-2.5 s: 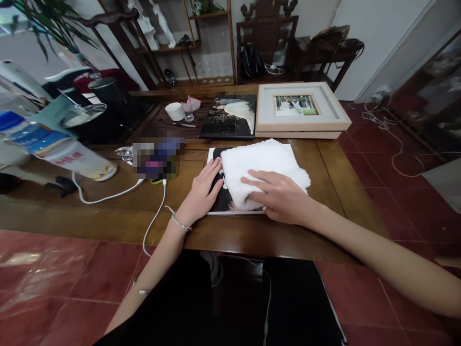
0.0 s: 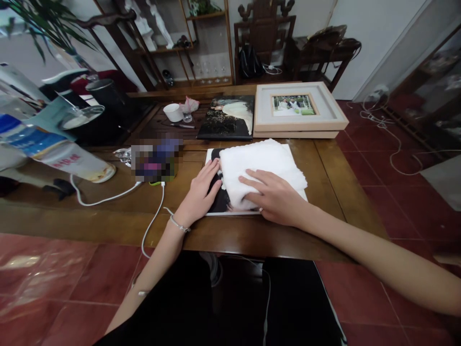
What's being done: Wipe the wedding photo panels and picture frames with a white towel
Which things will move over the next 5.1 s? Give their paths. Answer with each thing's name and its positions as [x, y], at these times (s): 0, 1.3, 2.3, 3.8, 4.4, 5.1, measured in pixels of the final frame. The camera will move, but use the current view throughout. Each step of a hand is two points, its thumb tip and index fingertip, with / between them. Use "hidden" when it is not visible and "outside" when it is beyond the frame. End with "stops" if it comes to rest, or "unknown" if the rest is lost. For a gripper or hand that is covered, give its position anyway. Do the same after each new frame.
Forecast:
white towel: [261, 171] [275, 156] [257, 176] [288, 152] [279, 150] [288, 156]
right hand: [262, 200]/[245, 198] [273, 180]/[256, 174] [259, 206]/[242, 204] [278, 172]/[265, 165] [274, 170]/[260, 163] [272, 168]/[262, 155]

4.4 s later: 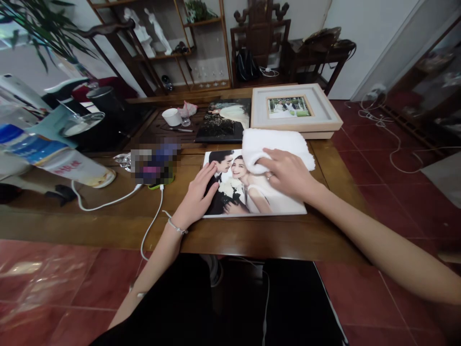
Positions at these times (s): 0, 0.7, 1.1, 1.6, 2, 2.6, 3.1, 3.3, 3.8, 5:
white towel: [276, 151] [285, 157] [259, 185] [277, 163] [267, 159] [251, 182] [252, 158] [247, 194] [304, 182] [425, 251]
white wedding photo panel with yellow stand: [252, 183] [252, 183] [252, 183] [252, 183] [252, 183] [252, 183] [252, 183] [252, 183] [242, 183] [370, 144]
left hand: [220, 183]/[222, 166] [219, 183]/[220, 167] [219, 183]/[220, 166] [219, 183]/[220, 167] [215, 180]/[220, 167] [215, 181]/[220, 166] [207, 176]/[211, 161] [205, 177]/[206, 161] [208, 176]/[210, 171] [274, 191]/[259, 174]
right hand: [271, 171]/[258, 165] [270, 169]/[259, 156] [262, 213]/[237, 211] [275, 189]/[254, 184] [268, 185]/[247, 180] [254, 210]/[236, 210] [248, 186]/[230, 179] [252, 222]/[232, 224] [307, 216]/[280, 209] [358, 208]/[388, 206]

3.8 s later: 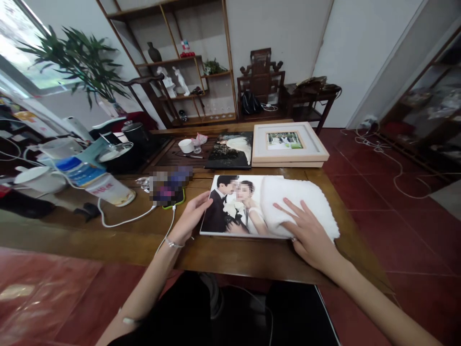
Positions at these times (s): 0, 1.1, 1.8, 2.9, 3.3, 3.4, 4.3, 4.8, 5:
white towel: [298, 207] [380, 265] [323, 275] [327, 234] [321, 233] [319, 231] [309, 226] [319, 194] [320, 170]
white wedding photo panel with yellow stand: [245, 206] [338, 181] [312, 202] [265, 209] [259, 202] [257, 203] [250, 204] [248, 185] [248, 179]
left hand: [216, 198]/[217, 194] [269, 214]/[259, 199] [249, 194]/[242, 194] [225, 192]/[222, 198] [229, 180]/[226, 186] [229, 180]/[226, 186] [224, 181]/[221, 188] [223, 178]/[223, 184] [221, 177]/[221, 184]
right hand: [303, 239]/[279, 231] [331, 229]/[354, 228] [327, 226]/[321, 213] [319, 224]/[328, 215] [312, 223]/[323, 214] [311, 222]/[322, 213] [303, 216]/[306, 213] [311, 181]/[312, 184] [322, 163]/[330, 168]

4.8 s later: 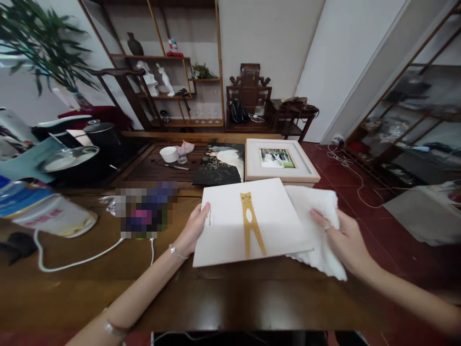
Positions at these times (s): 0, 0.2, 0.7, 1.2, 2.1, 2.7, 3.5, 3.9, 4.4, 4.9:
white towel: [318, 226] [320, 202] [269, 200] [267, 212] [271, 197] [271, 211] [272, 207] [277, 244] [274, 233] [265, 202]
white wedding photo panel with yellow stand: [249, 220] [249, 221] [243, 230] [244, 231] [250, 238] [259, 233] stops
left hand: [215, 203]/[214, 207] [214, 203]/[211, 207] [211, 207]/[209, 211] [218, 212]/[210, 212] [220, 228]/[205, 231] [235, 229]/[235, 212] [232, 220]/[236, 204] stops
right hand: [311, 213]/[309, 212] [323, 196]/[329, 200] [280, 221]/[278, 226] [276, 232]/[261, 237] [271, 223]/[260, 227] [276, 233]/[255, 229] [270, 233]/[254, 227] [278, 275]/[251, 261] [258, 266]/[245, 251] [255, 224]/[243, 214]

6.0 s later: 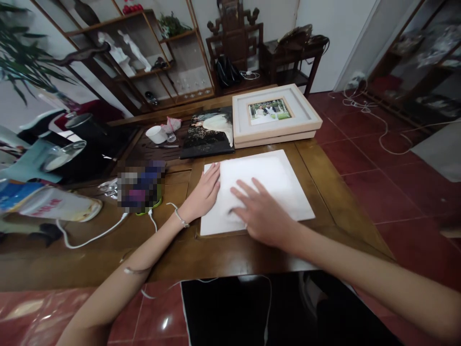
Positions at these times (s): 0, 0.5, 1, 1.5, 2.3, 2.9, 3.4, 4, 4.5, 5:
white towel: [258, 190] [279, 157] [296, 188] [297, 173] [287, 158] [291, 174] [270, 211] [265, 156] [272, 218] [261, 166]
right hand: [245, 217]/[233, 211] [276, 182]/[258, 173] [296, 216]/[276, 211] [300, 197]/[279, 195] [286, 181]/[268, 176] [289, 197]/[268, 192] [266, 243]/[246, 239] [261, 175]/[244, 170] [254, 258]/[243, 247] [256, 184]/[239, 180]

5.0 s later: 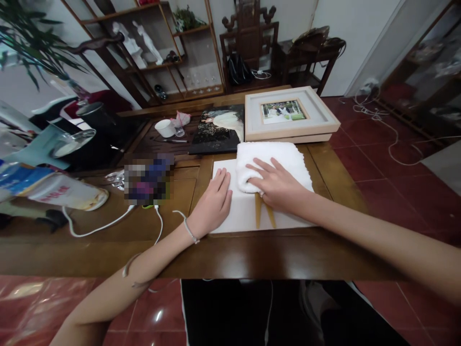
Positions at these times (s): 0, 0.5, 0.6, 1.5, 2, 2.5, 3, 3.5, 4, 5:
white towel: [273, 167] [284, 228] [281, 210] [277, 198] [256, 203] [278, 171] [270, 160] [315, 203] [306, 159] [301, 158]
left hand: [232, 190]/[234, 172] [230, 191]/[234, 175] [230, 190]/[234, 175] [230, 190]/[234, 174] [221, 175]/[221, 159] [235, 193]/[236, 177] stops
right hand: [266, 186]/[248, 180] [260, 266]/[253, 255] [265, 243]/[251, 232] [267, 230]/[252, 221] [248, 238]/[238, 234] [274, 195]/[258, 191] [264, 174]/[251, 175] [313, 235]/[295, 236] [309, 181]/[289, 179] [303, 181]/[287, 179]

